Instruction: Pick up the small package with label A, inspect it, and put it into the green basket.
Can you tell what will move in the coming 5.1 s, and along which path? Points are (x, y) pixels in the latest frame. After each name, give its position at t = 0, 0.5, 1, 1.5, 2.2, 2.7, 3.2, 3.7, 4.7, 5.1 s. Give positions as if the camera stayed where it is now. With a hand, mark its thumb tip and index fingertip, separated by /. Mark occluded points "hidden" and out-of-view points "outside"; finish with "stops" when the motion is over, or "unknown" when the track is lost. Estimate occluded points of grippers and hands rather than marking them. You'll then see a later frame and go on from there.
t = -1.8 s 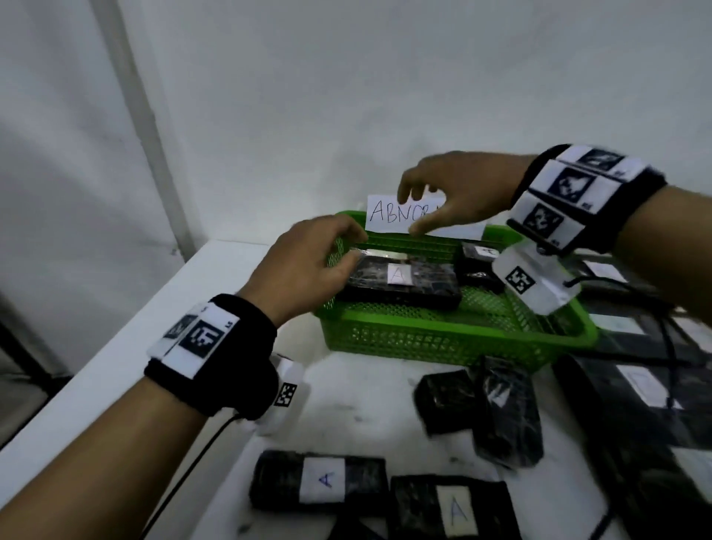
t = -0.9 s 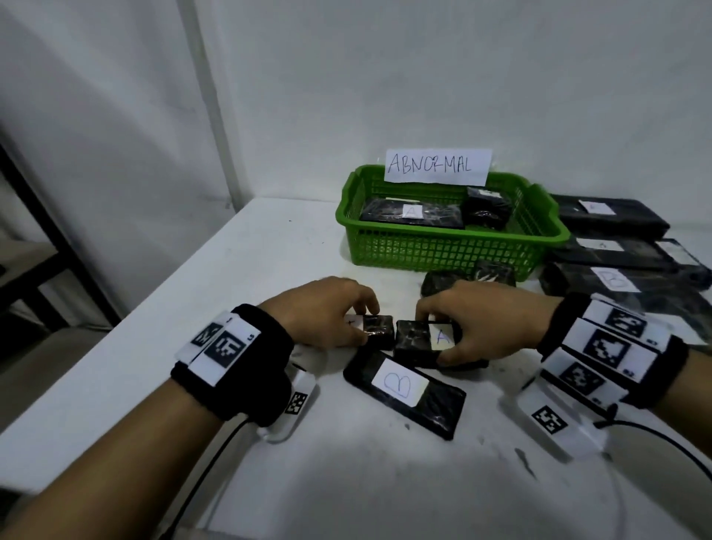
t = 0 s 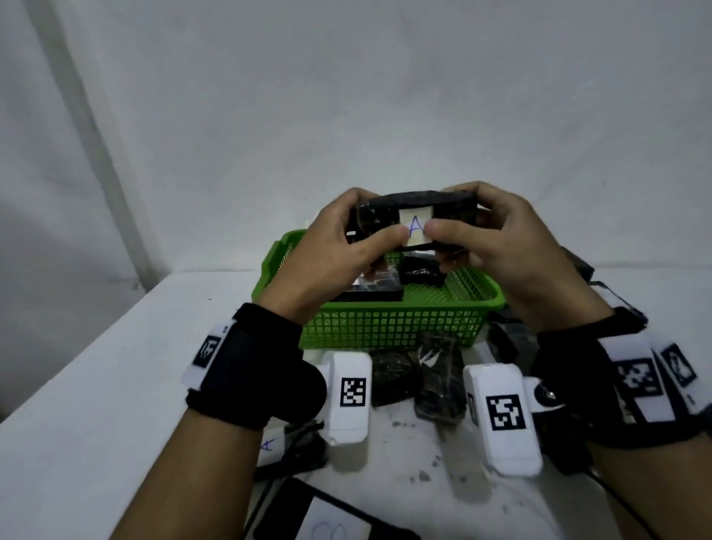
black package with cream A label: (415, 220) (426, 212) (429, 232) (415, 236) (422, 231) (434, 214) (428, 231) (425, 213) (446, 236) (464, 235)
left hand: (403, 226)/(390, 219) (396, 211)/(399, 212) (407, 239)/(402, 208) (396, 228)/(398, 212) (403, 224)/(402, 221) (410, 208)/(405, 186) (408, 225)/(394, 207) (420, 214)/(421, 192) (433, 260)/(435, 200) (446, 268)/(437, 246)
right hand: (427, 224)/(433, 208) (432, 224)/(448, 201) (432, 235)/(444, 212) (441, 216)/(439, 205) (428, 237)/(425, 214) (440, 235)/(450, 196) (439, 226)/(447, 207) (430, 233)/(438, 177) (449, 219)/(448, 172) (460, 214)/(475, 169)

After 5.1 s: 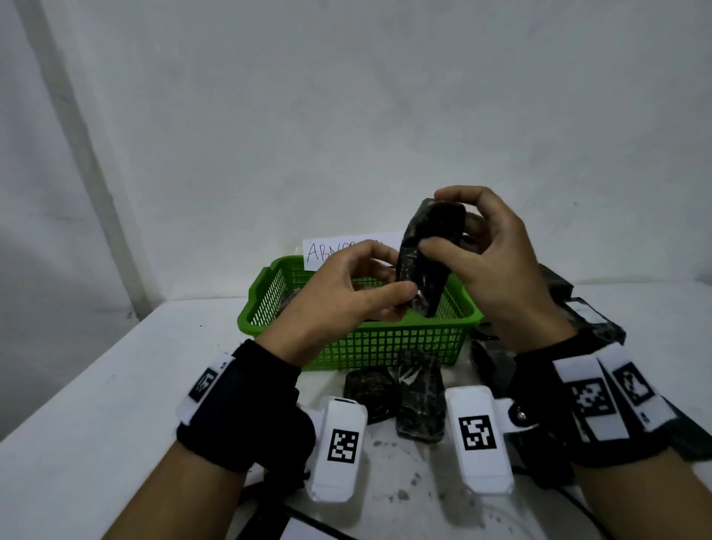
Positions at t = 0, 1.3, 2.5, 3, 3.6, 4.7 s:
black package with cream A label: (429, 256) (408, 250) (389, 251) (404, 282) (407, 304) (410, 303)
left hand: (412, 287)/(405, 266) (392, 259)/(381, 239) (377, 269)/(364, 252) (350, 299)/(353, 298) (351, 310)/(337, 328) (348, 317)/(344, 334)
right hand: (423, 237)/(435, 196) (407, 258)/(414, 214) (387, 260)/(403, 207) (402, 290)/(383, 265) (403, 306)/(388, 289) (405, 298)/(397, 299)

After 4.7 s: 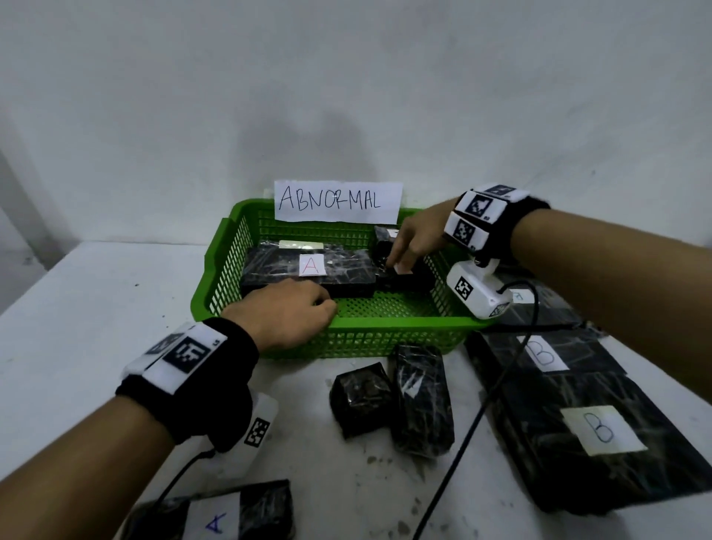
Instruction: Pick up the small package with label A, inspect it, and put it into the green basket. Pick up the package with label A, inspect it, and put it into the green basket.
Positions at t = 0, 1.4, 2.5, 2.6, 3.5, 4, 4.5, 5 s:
black package with cream A label: (402, 274) hidden hidden hidden (471, 383) stops
black package with barcode A label: (421, 399) (450, 322) (384, 253) (381, 256) (393, 251) (407, 262) (405, 262) (398, 260)
left hand: (336, 299)/(328, 316) (465, 344)/(450, 264) (378, 263)/(367, 241) (362, 256)/(363, 237) (369, 256)/(369, 237) (394, 271)/(375, 248) (399, 283)/(386, 218) (380, 291)/(367, 232)
right hand: (399, 270)/(388, 268) (485, 311)/(424, 306) (407, 266)/(415, 241) (405, 267)/(413, 232) (432, 240)/(435, 229) (426, 264)/(449, 238) (429, 241)/(430, 223) (410, 283)/(439, 236)

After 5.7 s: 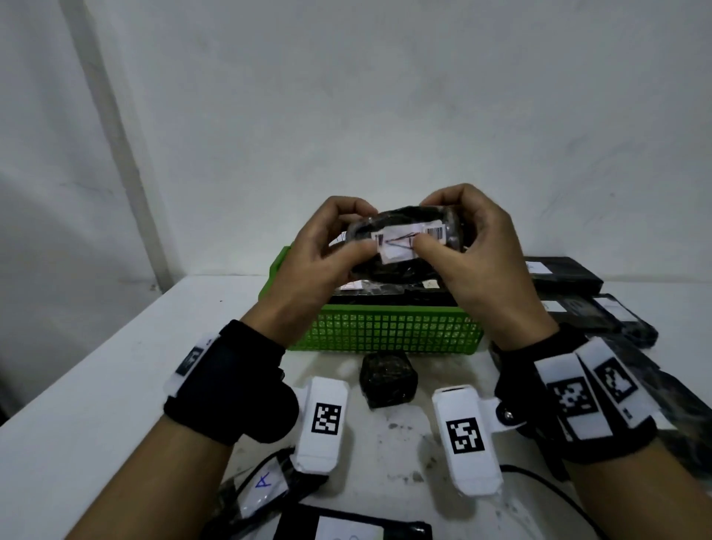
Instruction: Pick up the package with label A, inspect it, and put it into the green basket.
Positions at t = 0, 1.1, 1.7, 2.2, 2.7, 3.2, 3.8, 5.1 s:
black package with barcode A label: (405, 242) (396, 229) (408, 251) (406, 244) (405, 250) (409, 251) (408, 252) (339, 262)
left hand: (371, 245)/(376, 220) (390, 244)/(382, 227) (390, 269)/(384, 232) (372, 244)/(384, 236) (392, 265)/(387, 226) (401, 280)/(395, 233) (392, 273)/(392, 229) (287, 260)/(298, 257)
right hand: (414, 234)/(423, 208) (395, 252)/(420, 163) (407, 252)/(417, 215) (403, 247)/(424, 235) (420, 227)/(430, 185) (408, 259)/(412, 223) (415, 231)/(417, 235) (343, 254)/(334, 229)

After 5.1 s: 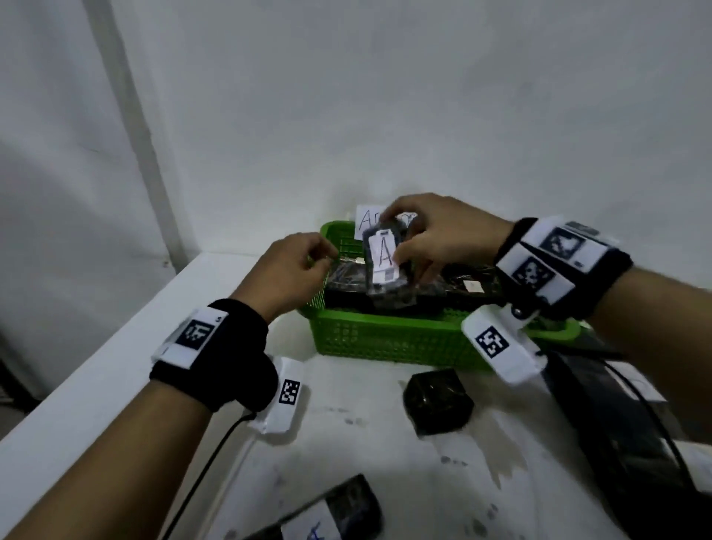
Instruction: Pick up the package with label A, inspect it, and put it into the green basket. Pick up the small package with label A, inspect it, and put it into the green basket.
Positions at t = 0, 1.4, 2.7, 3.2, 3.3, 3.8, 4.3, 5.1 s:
black package with barcode A label: (387, 264) (348, 296) (358, 315) (358, 315) (358, 315) hidden hidden hidden
slim black package with white A label: (314, 527) (314, 527) (314, 527) (303, 535) (313, 499) (459, 283) (528, 268) (550, 279)
left hand: (328, 258)/(339, 254) (323, 274)/(333, 252) (330, 256)/(330, 241) (329, 476)/(320, 438) (332, 489)/(321, 452) (429, 288)/(425, 253) (493, 259)/(479, 247) (522, 276)/(518, 253)
right hand: (395, 258)/(383, 224) (369, 312)/(351, 285) (371, 251)/(383, 256) (352, 529)/(332, 481) (359, 502)/(344, 458) (472, 278)/(473, 258) (527, 261)/(529, 265) (551, 260)/(558, 259)

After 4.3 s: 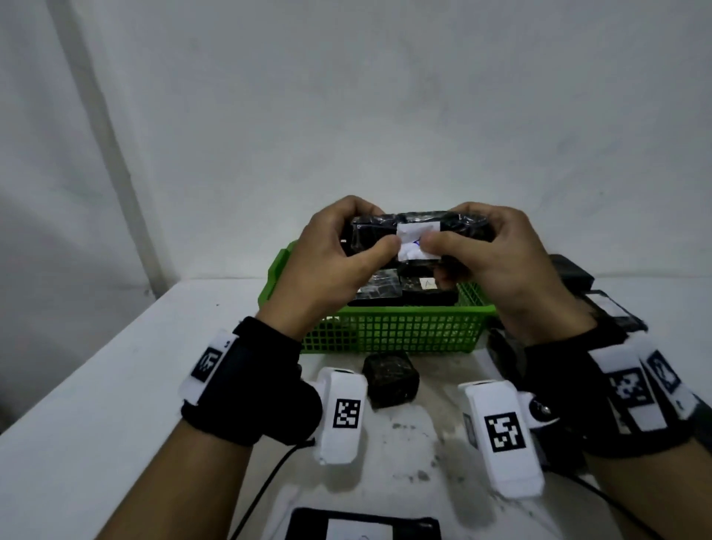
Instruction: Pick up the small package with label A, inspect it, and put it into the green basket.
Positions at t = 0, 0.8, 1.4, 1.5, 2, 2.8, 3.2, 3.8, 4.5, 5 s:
slim black package with white A label: (418, 237) (429, 240) (421, 243) (420, 237) (428, 249) (439, 261) (444, 242) (432, 217) (440, 234) (443, 235)
left hand: (395, 235)/(384, 227) (411, 242)/(407, 225) (398, 252)/(403, 222) (396, 237)/(403, 219) (413, 244)/(411, 237) (398, 260)/(422, 247) (410, 245)/(416, 224) (412, 243)/(412, 218) (430, 278)/(425, 221) (419, 273)/(426, 214)
right hand: (421, 234)/(426, 238) (433, 229)/(440, 228) (430, 239)/(434, 232) (430, 237)/(434, 221) (435, 236)/(435, 239) (452, 248)/(455, 213) (429, 270)/(453, 187) (417, 277)/(470, 152) (436, 228)/(436, 209) (467, 199)/(436, 215)

